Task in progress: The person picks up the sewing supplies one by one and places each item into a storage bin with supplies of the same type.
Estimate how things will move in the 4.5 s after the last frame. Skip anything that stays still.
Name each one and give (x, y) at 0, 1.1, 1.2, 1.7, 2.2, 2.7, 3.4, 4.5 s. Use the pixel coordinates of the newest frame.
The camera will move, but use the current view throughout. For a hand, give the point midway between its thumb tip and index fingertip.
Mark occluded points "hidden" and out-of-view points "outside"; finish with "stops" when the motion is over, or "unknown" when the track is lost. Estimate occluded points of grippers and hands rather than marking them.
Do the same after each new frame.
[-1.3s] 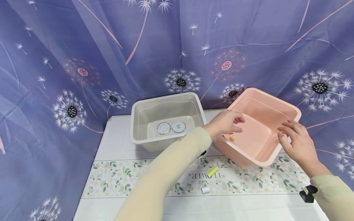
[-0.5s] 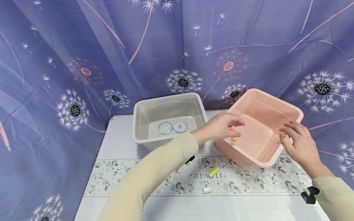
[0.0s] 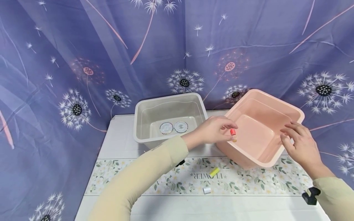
left hand: (238, 133) (219, 153) (218, 155) (213, 161) (212, 165) (214, 168) (215, 171) (215, 171)

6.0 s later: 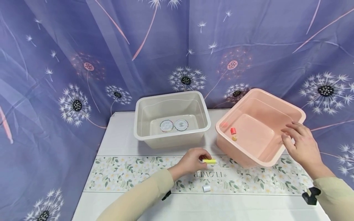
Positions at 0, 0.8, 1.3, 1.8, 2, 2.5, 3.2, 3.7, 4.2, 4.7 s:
yellow thread spool: (210, 161) (213, 156) (217, 147) (221, 140) (224, 138) (230, 132) (238, 127) (243, 126) (249, 127) (250, 125)
left hand: (210, 163) (213, 157) (217, 148) (221, 141) (224, 138) (232, 134) (240, 129) (244, 127) (249, 127) (250, 127)

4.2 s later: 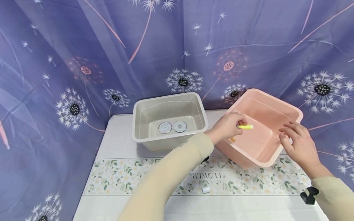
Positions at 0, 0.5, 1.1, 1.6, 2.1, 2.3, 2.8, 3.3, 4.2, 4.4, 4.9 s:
yellow thread spool: (246, 127) (247, 126) (251, 129) (249, 141) (248, 153) stops
left hand: (246, 128) (247, 127) (251, 129) (252, 131) (253, 130) (253, 130) (248, 135) (239, 142) (217, 155) (213, 159) (209, 165)

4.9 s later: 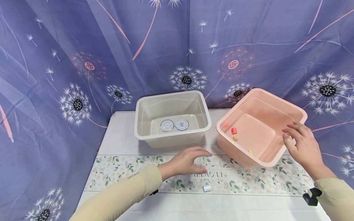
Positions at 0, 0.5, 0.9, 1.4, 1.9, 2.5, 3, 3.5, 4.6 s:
white thread spool: (207, 188) (207, 188) (207, 188) (207, 188) (207, 188) (208, 187) (206, 184) (205, 178) (211, 159)
left hand: (211, 164) (210, 169) (210, 174) (211, 180) (212, 185) (213, 187) (211, 185) (210, 179) (217, 159)

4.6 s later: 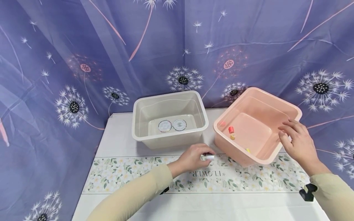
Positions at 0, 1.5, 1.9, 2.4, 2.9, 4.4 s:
white thread spool: (209, 158) (234, 132) (240, 128) (245, 124) (245, 124) hidden
left hand: (215, 158) (239, 133) (245, 129) (249, 125) (250, 125) (246, 122)

